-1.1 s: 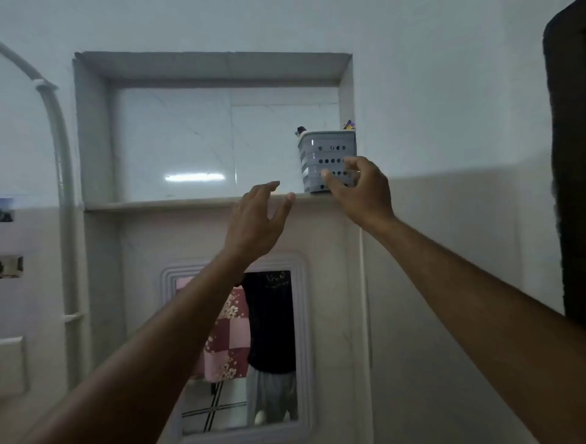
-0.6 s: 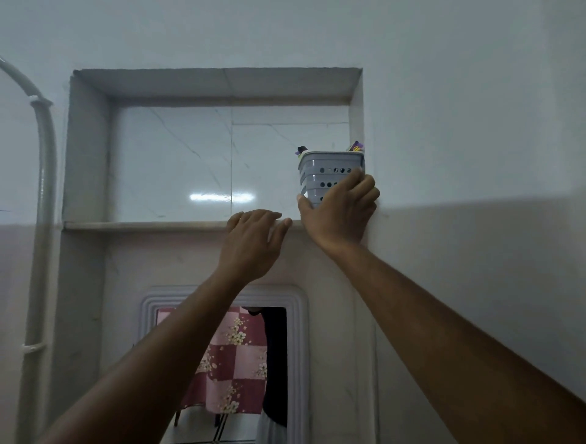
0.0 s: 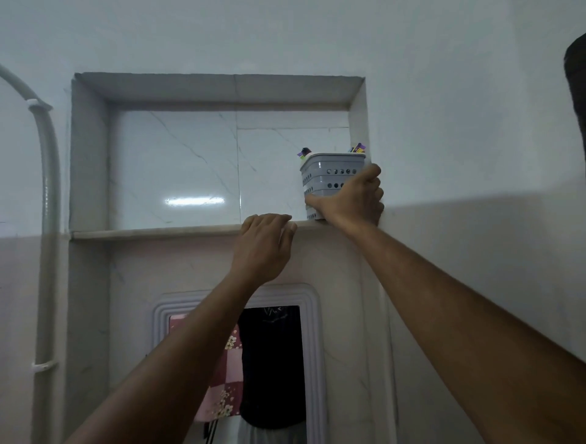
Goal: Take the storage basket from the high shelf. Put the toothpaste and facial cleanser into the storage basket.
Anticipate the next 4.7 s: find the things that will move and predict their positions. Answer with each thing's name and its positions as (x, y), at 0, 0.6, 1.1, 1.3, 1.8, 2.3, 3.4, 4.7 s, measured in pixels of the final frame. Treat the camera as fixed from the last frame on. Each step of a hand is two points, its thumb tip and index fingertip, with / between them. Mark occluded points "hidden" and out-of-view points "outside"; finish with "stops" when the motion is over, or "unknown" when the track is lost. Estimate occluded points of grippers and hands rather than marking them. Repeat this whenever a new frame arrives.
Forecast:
grey perforated storage basket: (333, 186) (349, 188) (375, 308) (374, 423) outside outside outside outside
left hand: (290, 226)/(286, 219) (296, 225)/(289, 212) (310, 322)/(302, 300) (306, 421)/(296, 394) outside outside outside outside
right hand: (305, 197)/(362, 174) (320, 194)/(377, 174) (339, 323)/(405, 282) outside/(405, 390) outside outside outside outside

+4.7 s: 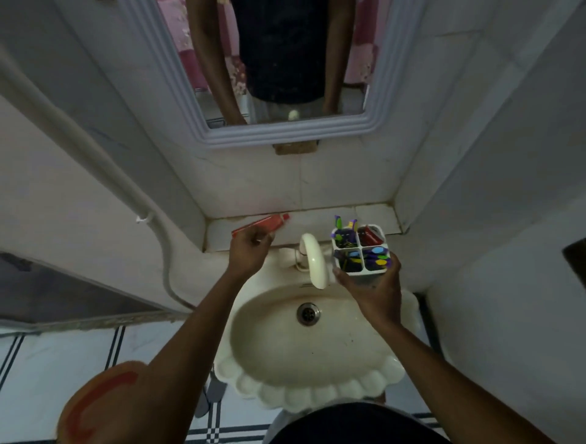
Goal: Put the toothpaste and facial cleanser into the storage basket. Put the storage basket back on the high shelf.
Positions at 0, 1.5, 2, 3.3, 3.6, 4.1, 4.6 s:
grey perforated storage basket: (361, 254) (373, 253) (371, 252) outside hidden hidden hidden
purple and red tube with white cap: (370, 237) (382, 237) (380, 236) hidden hidden hidden hidden
orange-red tube: (262, 225) (356, 252) (364, 261) outside hidden hidden hidden
left hand: (272, 234)/(270, 237) (345, 239)/(355, 234) (355, 245)/(357, 243) (525, 105)/(467, 65) unknown
right hand: (335, 272)/(382, 249) (348, 275)/(387, 247) (344, 279)/(387, 246) outside unknown

